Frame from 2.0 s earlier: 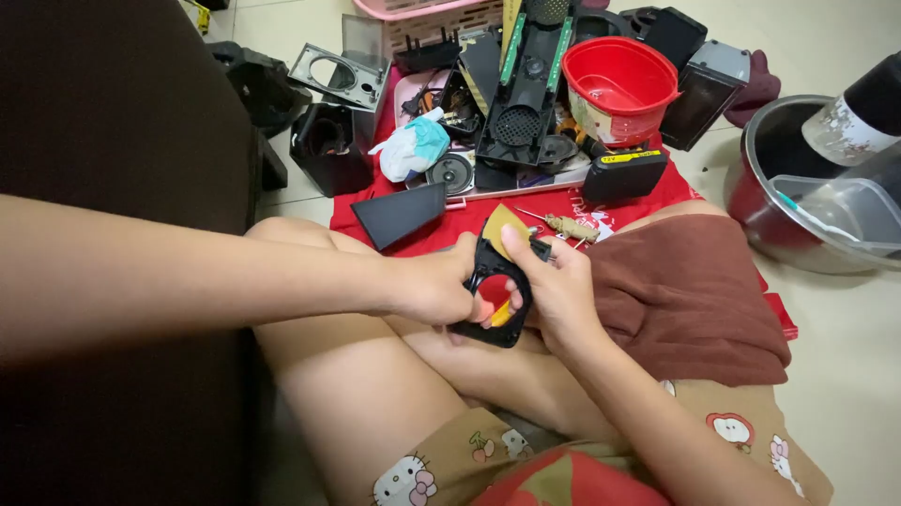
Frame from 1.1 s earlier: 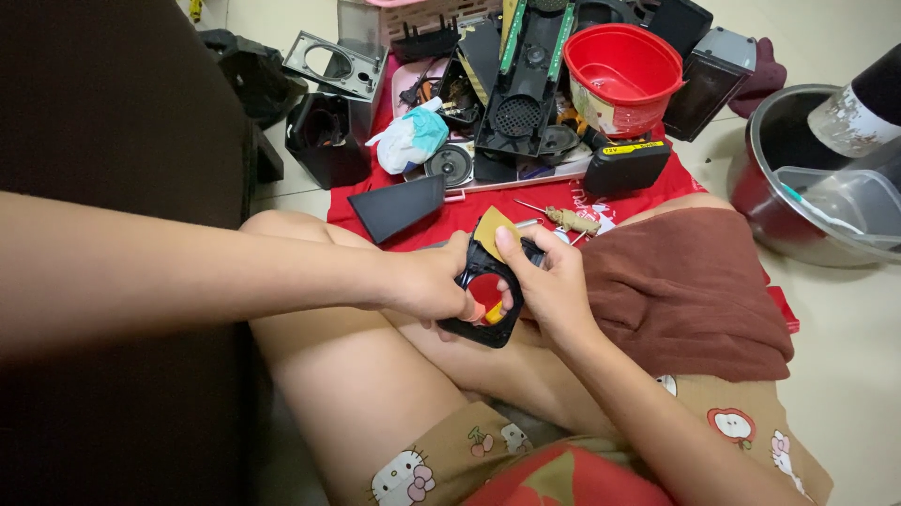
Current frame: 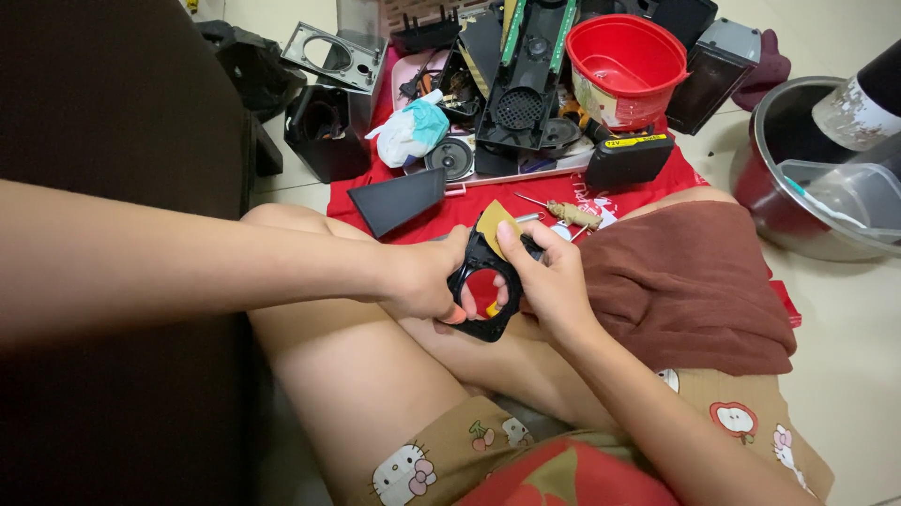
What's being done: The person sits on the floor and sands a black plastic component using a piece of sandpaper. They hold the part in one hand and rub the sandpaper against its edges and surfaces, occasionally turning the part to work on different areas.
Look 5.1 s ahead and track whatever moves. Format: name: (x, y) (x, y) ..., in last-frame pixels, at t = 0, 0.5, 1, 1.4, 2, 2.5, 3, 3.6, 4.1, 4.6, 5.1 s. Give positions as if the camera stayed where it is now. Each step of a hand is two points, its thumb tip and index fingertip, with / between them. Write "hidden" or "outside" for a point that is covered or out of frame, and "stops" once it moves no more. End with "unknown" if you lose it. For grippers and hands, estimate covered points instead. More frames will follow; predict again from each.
black plastic speaker faceplate: (487, 281) (487, 280) (497, 258) (495, 230) (489, 238) (487, 240) (477, 244) (487, 287) (484, 285) (493, 250) (474, 253)
small piece of tan sandpaper: (496, 226) (509, 217) (530, 218) (529, 225) (519, 233) (519, 236) (513, 236) (518, 240) (505, 240) (523, 229) (512, 232)
left hand: (456, 313)/(468, 264) (476, 346)/(473, 281) (481, 310)/(458, 272) (482, 246)/(469, 244) (455, 243)/(450, 247) (447, 248)/(441, 240) (445, 247)/(435, 246) (458, 269)/(451, 276) (457, 269)/(448, 274) (480, 226)/(454, 234) (459, 245)/(461, 237)
right hand: (507, 224)/(501, 241) (519, 220)/(507, 245) (535, 214)/(524, 221) (531, 217)/(529, 219) (523, 224)/(522, 227) (527, 222)/(522, 232) (527, 229)/(518, 248) (521, 234)/(522, 243) (503, 238)/(511, 238) (527, 236)/(529, 234) (510, 232)/(520, 227)

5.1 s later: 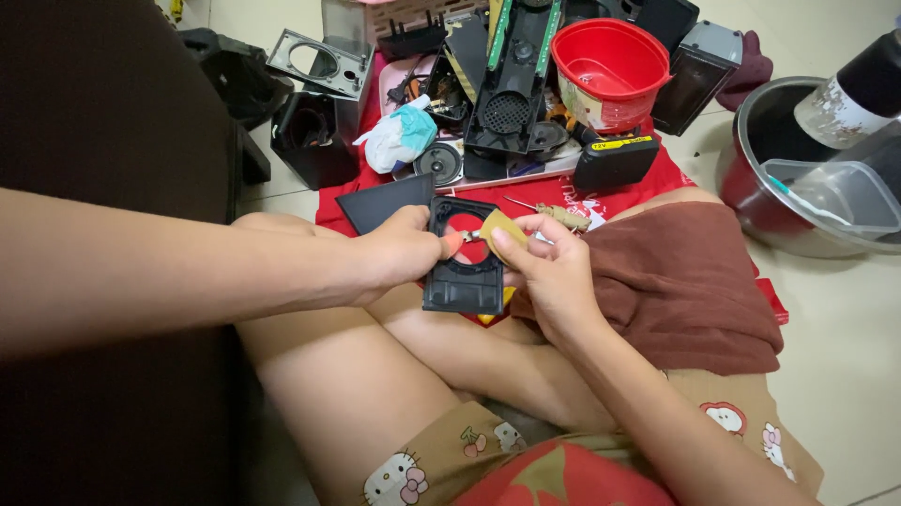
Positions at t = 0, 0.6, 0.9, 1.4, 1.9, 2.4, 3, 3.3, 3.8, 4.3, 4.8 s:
black plastic speaker faceplate: (465, 254) (469, 261) (469, 246) (474, 252) (477, 257) (481, 243) (478, 243) (480, 241) (480, 235) (476, 241) (481, 272)
small piece of tan sandpaper: (501, 232) (511, 226) (524, 223) (523, 218) (528, 225) (540, 223) (540, 220) (548, 215) (548, 213) (553, 213) (521, 228)
left hand: (449, 246)/(452, 238) (464, 244)/(445, 251) (467, 244)/(442, 240) (462, 259)/(458, 231) (455, 264)/(462, 231) (470, 261)/(445, 243) (450, 262)/(440, 240) (451, 262)/(441, 237) (449, 254)/(444, 234) (451, 261)/(441, 239) (461, 283)/(447, 258)
right hand: (500, 232)/(509, 227) (507, 226)/(510, 223) (524, 220)/(525, 217) (525, 218)/(529, 213) (526, 219)/(532, 212) (535, 219)/(537, 217) (539, 216)/(547, 209) (546, 209)/(554, 204) (548, 206)/(555, 201) (544, 201)/(554, 197) (504, 230)/(520, 216)

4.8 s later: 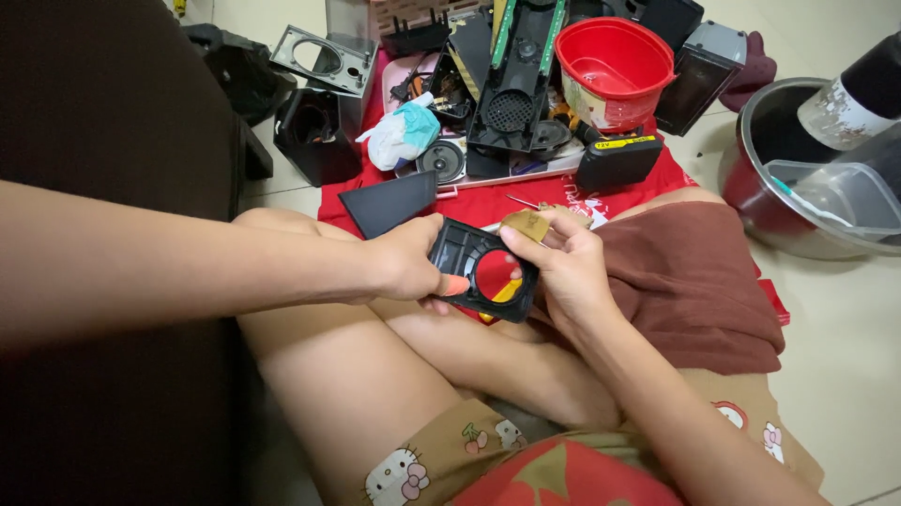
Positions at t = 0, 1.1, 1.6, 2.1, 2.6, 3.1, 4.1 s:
black plastic speaker faceplate: (483, 270) (486, 275) (501, 247) (490, 237) (494, 235) (468, 222) (491, 212)
small piece of tan sandpaper: (524, 226) (519, 221) (557, 225) (553, 220) (546, 217) (521, 204) (547, 197)
left hand: (462, 281)/(449, 255) (456, 287)/(456, 258) (488, 241)/(459, 242) (454, 244)/(466, 235) (423, 225)/(416, 242) (307, 248)/(317, 264) (314, 240)/(323, 256)
right hand: (506, 228)/(523, 215) (503, 231)/(514, 224) (538, 218)/(543, 216) (535, 215)/(543, 213) (528, 212)/(536, 210) (502, 198)/(512, 199) (530, 192)/(542, 189)

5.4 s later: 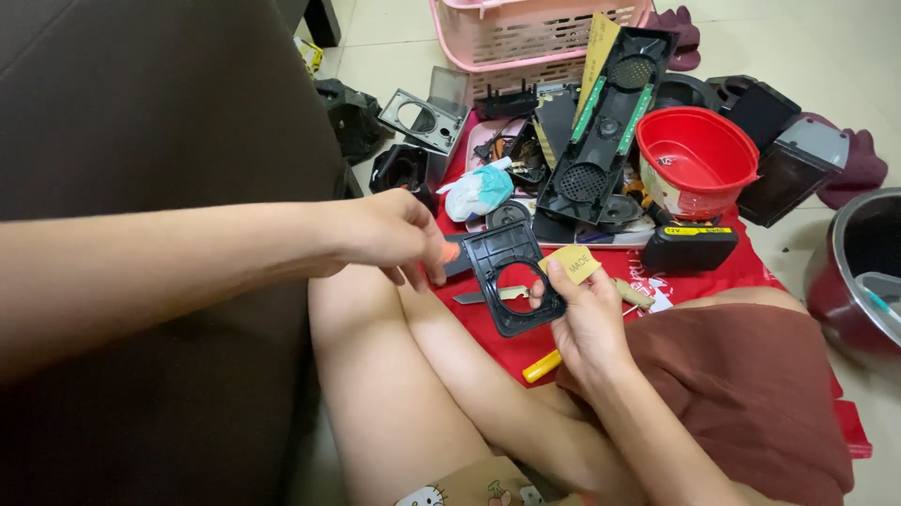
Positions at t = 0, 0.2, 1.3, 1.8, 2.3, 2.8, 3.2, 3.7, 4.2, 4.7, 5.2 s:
black plastic speaker faceplate: (512, 278) (502, 279) (506, 260) (496, 265) (494, 268) (496, 266) (482, 265) (449, 290) (496, 271) (487, 273) (464, 289)
small piece of tan sandpaper: (570, 263) (559, 264) (565, 245) (550, 249) (549, 253) (551, 248) (541, 246) (481, 247) (535, 239) (524, 240) (504, 253)
left hand: (437, 258)/(434, 265) (444, 248)/(426, 254) (368, 230)/(374, 244) (380, 239)/(385, 249) (409, 259)/(415, 269) (427, 250)/(428, 263) (453, 235)/(439, 244) (413, 240)/(413, 237) (351, 222)/(357, 240) (392, 236)/(391, 243) (417, 250)/(417, 255)
right hand: (553, 259)/(557, 255) (544, 262)/(547, 257) (548, 244)/(556, 239) (533, 246)/(541, 240) (534, 250)/(540, 244) (534, 246)/(541, 241) (523, 245)/(530, 240) (461, 259)/(470, 239) (513, 247)/(524, 231) (506, 248)/(514, 231) (482, 260)/(490, 243)

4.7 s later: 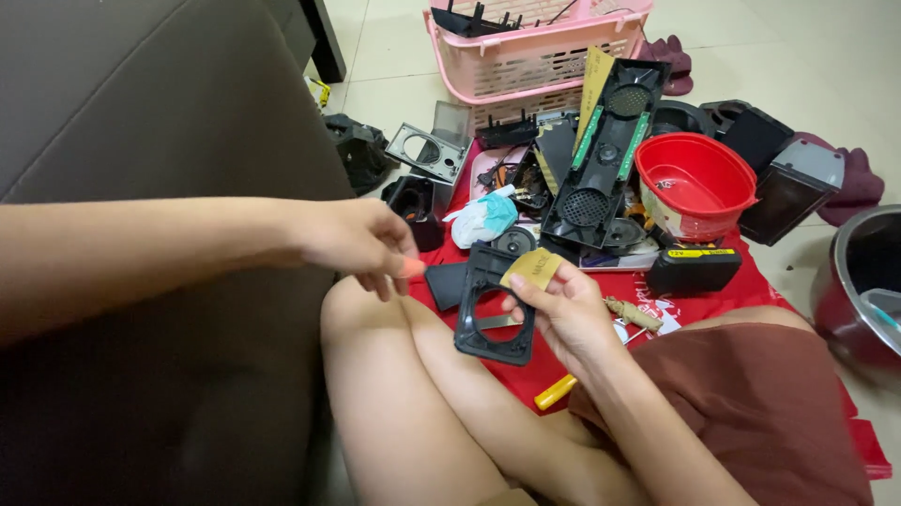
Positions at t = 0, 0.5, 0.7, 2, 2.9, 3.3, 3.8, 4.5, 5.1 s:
black plastic speaker faceplate: (497, 304) (476, 320) (483, 316) (454, 318) (476, 313) (476, 312) (473, 317) (466, 324) (476, 318)
small piece of tan sandpaper: (532, 270) (513, 283) (519, 282) (499, 297) (516, 278) (518, 276) (514, 281) (505, 287) (517, 282)
left hand: (407, 272)/(406, 278) (431, 284)/(430, 288) (410, 274)/(411, 280) (437, 297)/(434, 303) (384, 265)/(389, 278) (377, 275)/(388, 291) (423, 275)/(418, 287) (424, 285)/(425, 297) (406, 305)/(408, 313)
right hand: (515, 279)/(522, 262) (492, 291)/(499, 274) (499, 290)/(509, 273) (492, 295)/(488, 259) (510, 277)/(508, 287) (515, 277)/(513, 286) (511, 281)/(508, 288) (506, 288)/(499, 293) (515, 281)/(508, 287)

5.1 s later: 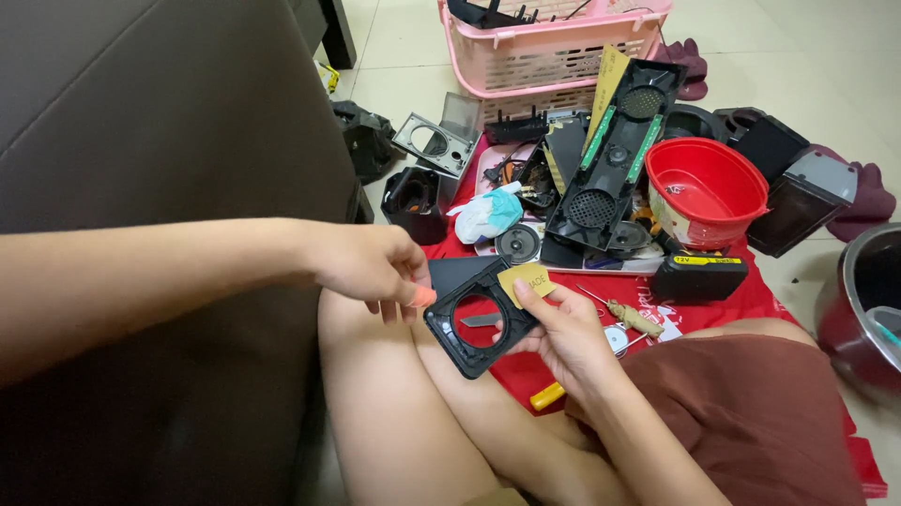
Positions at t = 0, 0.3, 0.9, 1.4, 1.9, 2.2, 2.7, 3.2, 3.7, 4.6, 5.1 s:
black plastic speaker faceplate: (483, 316) (486, 315) (479, 316) (490, 311) (489, 315) (497, 311) (495, 310) (451, 316) (458, 311) stops
small piece of tan sandpaper: (527, 282) (529, 282) (522, 282) (536, 280) (537, 281) (544, 280) (542, 278) (510, 294) (520, 290) stops
left hand: (415, 299)/(416, 307) (422, 297)/(418, 307) (417, 298)/(414, 308) (402, 296)/(403, 307) (420, 290)/(427, 308) (400, 274)/(413, 292) (422, 277)/(411, 286) (418, 299)/(422, 303) (421, 296)/(425, 300) (425, 294)/(424, 295) (423, 287)/(422, 290)
right hand: (525, 281)/(517, 288) (527, 281)/(519, 285) (523, 281)/(513, 283) (536, 279)/(526, 284) (537, 284)/(526, 285) (543, 282)/(533, 283) (541, 279)/(530, 282) (501, 296)/(492, 283) (513, 291)/(503, 278) stops

